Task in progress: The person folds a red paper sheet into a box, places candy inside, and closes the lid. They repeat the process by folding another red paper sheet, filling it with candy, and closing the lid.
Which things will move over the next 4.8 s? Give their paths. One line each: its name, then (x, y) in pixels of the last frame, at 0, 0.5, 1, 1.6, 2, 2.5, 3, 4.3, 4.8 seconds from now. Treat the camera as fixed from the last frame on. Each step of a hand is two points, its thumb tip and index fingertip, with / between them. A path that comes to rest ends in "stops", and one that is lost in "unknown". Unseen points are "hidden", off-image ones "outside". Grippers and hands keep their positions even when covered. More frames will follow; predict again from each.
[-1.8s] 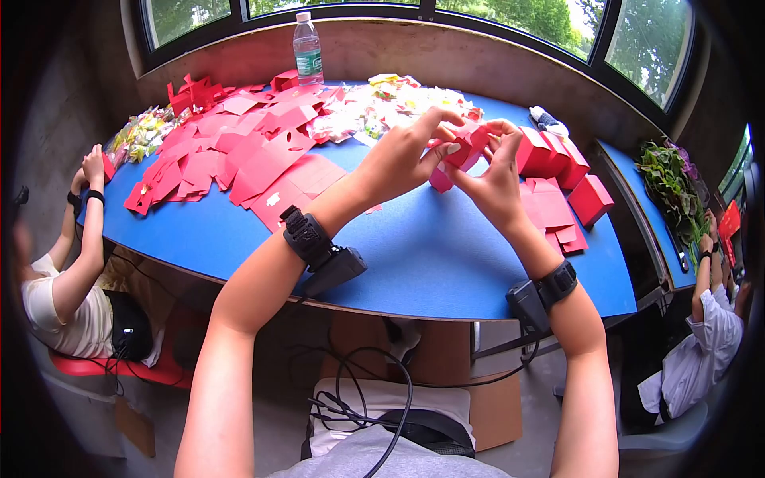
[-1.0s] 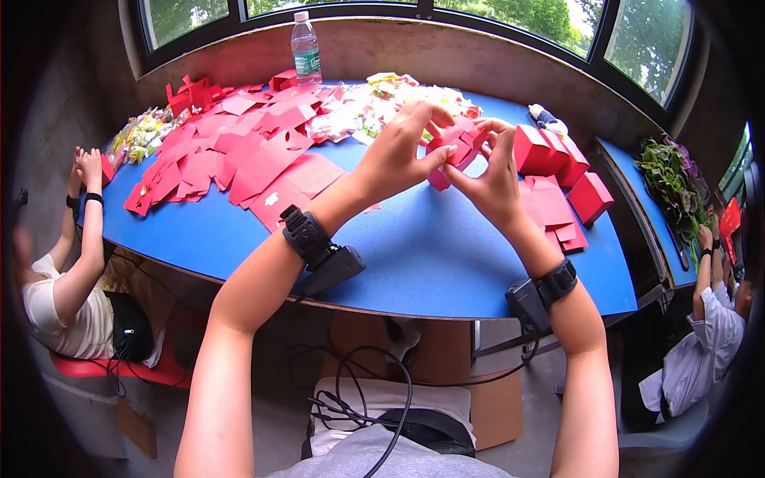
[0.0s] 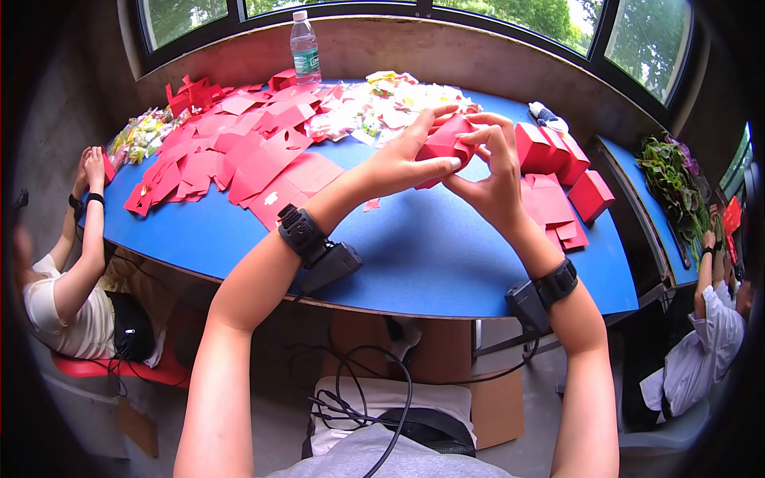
red paper box: (445, 148) (448, 148) (442, 152) (440, 152) (440, 152) (434, 168) (459, 160) (473, 165) (445, 173)
left hand: (460, 166)/(457, 107) (450, 144)/(457, 107) (441, 152)/(457, 111) (441, 157)/(455, 110) (437, 157)/(456, 108) (440, 153)/(446, 110) (452, 146)/(466, 149) (456, 191)/(478, 148) (456, 186)/(454, 131)
right hand: (438, 171)/(466, 140) (436, 168)/(467, 138) (434, 171)/(459, 149) (431, 176)/(456, 153) (433, 172)/(454, 154) (444, 148)/(450, 121) (495, 128)/(463, 140) (483, 127)/(449, 135) (463, 141)/(439, 188)

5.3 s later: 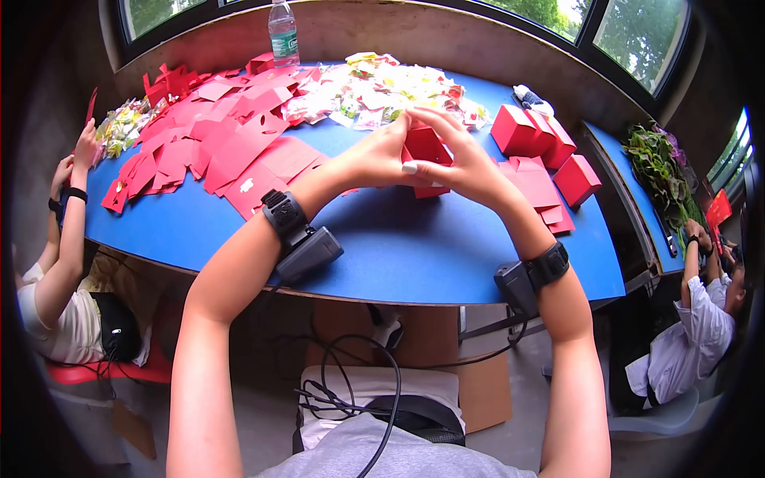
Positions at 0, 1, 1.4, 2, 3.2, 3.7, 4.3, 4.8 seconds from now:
red paper box: (428, 155) (430, 158) (429, 157) (426, 158) (422, 159) (410, 172) (423, 158) (413, 168)
left hand: (432, 182)/(428, 124) (418, 212)/(431, 150) (355, 115)/(356, 97) (396, 94)/(390, 91) (423, 147)/(416, 119) (401, 170)/(399, 145) (405, 113)/(404, 111) (380, 145)/(388, 129)
right hand: (407, 168)/(411, 111) (403, 170)/(422, 127) (406, 174)/(419, 127) (410, 176)/(427, 107) (408, 175)/(419, 102) (402, 195)/(396, 122) (404, 172)/(428, 100) (401, 193)/(410, 116)

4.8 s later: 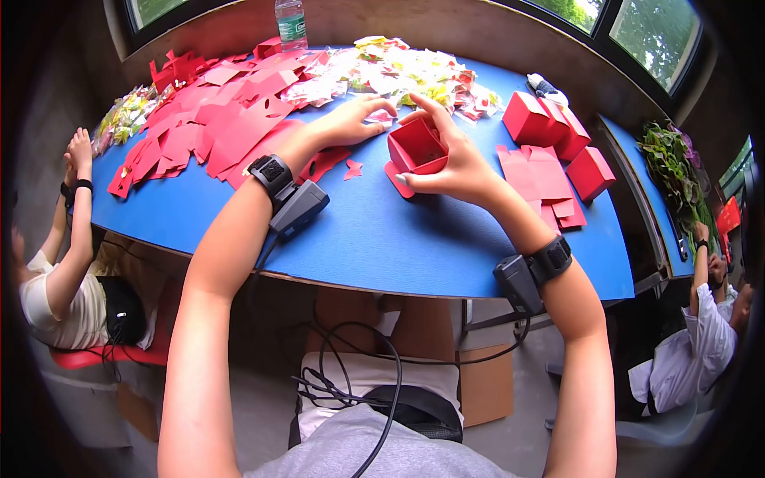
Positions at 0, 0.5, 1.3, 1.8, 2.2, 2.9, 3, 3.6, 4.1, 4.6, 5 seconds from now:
red paper box: (417, 153) (424, 157) (427, 165) (427, 163) (427, 164) (427, 162) stops
pink wrapped candy: (380, 117) (379, 112) (417, 134) (419, 146) (430, 150) (432, 156) (432, 157) hidden hidden hidden hidden
left hand: (386, 129)/(395, 112) (384, 118)/(388, 103) (403, 112)/(411, 112) (422, 135)/(418, 124) (421, 134)/(427, 126) (423, 145)/(426, 124) (418, 144)/(427, 127) (411, 141)/(410, 121) (415, 77)/(402, 81) (374, 94)/(372, 87) (394, 63)/(412, 58)
right hand: (404, 178)/(416, 99) (426, 184)/(407, 120) (442, 189)/(424, 118) (435, 187)/(421, 118) (435, 189)/(418, 121) (434, 187)/(415, 123) (435, 189)/(416, 125) stops

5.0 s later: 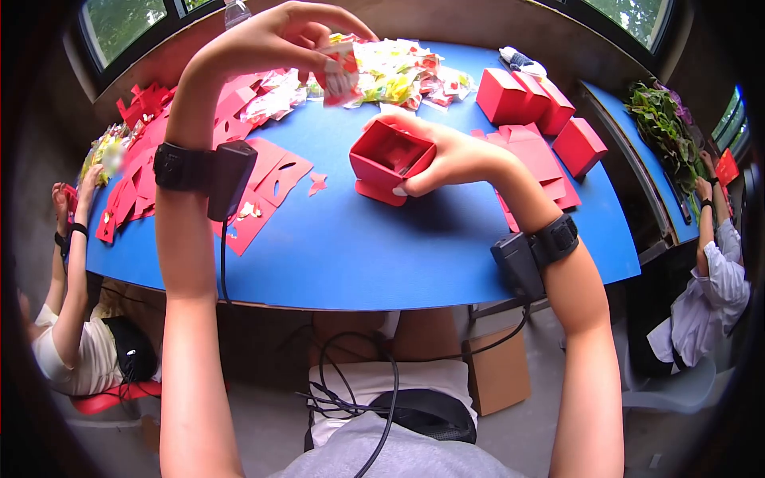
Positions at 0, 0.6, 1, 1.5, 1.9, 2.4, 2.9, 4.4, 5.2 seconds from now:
red and white wrapped candy: (339, 73) (408, 141) (411, 148) (406, 144) (406, 146) (407, 146) (405, 147) hidden hidden
yellow-green wrapped candy: hidden hidden (315, 87) (315, 87) (315, 87) (313, 94) (311, 100) (398, 127) (403, 144)
left hand: (332, 64)/(353, 54) (400, 134)/(396, 111) (400, 130)/(401, 98) (271, 93)/(278, 66) (273, 110)/(266, 82) (330, 113)/(336, 89) (308, 89)/(305, 83) (408, 111)/(411, 104) (389, 128)/(402, 100)
right hand: (404, 192)/(374, 131) (401, 175)/(390, 114) (406, 174)/(390, 115) (397, 172)/(386, 119) (396, 173)/(384, 121) (396, 173)/(386, 119) (397, 177)/(386, 118) (401, 180)/(394, 121) (400, 181)/(388, 116)

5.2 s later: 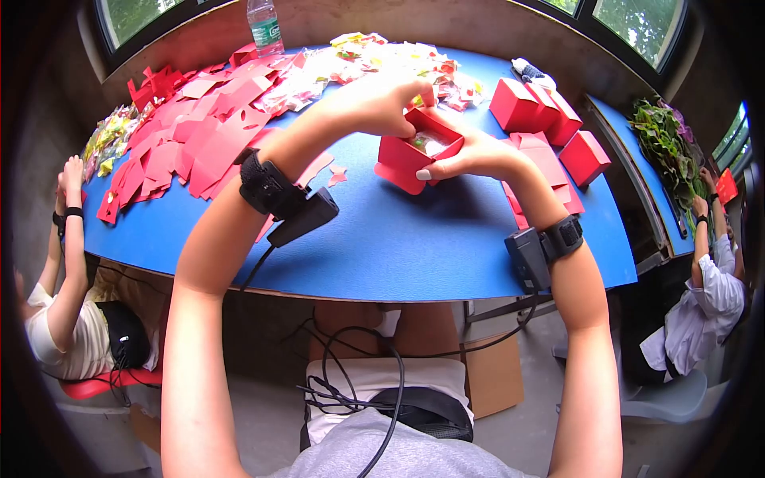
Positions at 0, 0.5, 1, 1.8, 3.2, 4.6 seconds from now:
red paper box: (417, 151) (418, 151) (422, 153) (423, 152) (433, 136) (447, 111)
left hand: (412, 127)/(426, 102) (421, 148)/(426, 108) (426, 158)/(420, 122) (410, 145)/(414, 117) (426, 69)/(419, 77) (442, 120)/(448, 81)
right hand: (422, 177)/(411, 116) (421, 178)/(416, 110) (452, 186)/(426, 126) (433, 151)/(409, 117) (418, 143)/(424, 103) (472, 82)/(437, 92)

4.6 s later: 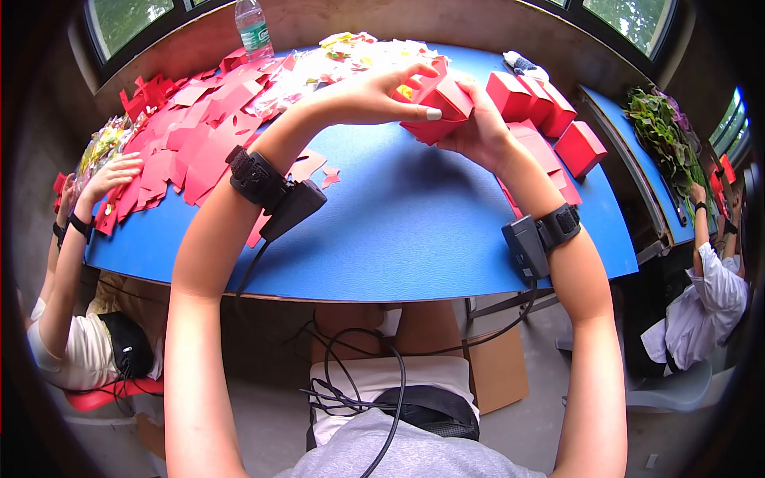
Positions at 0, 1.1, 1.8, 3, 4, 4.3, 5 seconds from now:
red paper box: (438, 108) (436, 106) (425, 106) (410, 130) stops
left hand: (433, 116)/(438, 77) (433, 129)/(436, 77) (429, 104)/(416, 65) (431, 124)/(423, 101) (412, 104)/(411, 98) (407, 107)/(404, 103) (372, 143)/(407, 122)
right hand: (462, 76)/(427, 88) (457, 81)/(424, 100) (418, 107)/(437, 72) (438, 100)/(432, 96) (431, 115)/(424, 100) (424, 115)/(418, 110) (428, 134)/(416, 116)

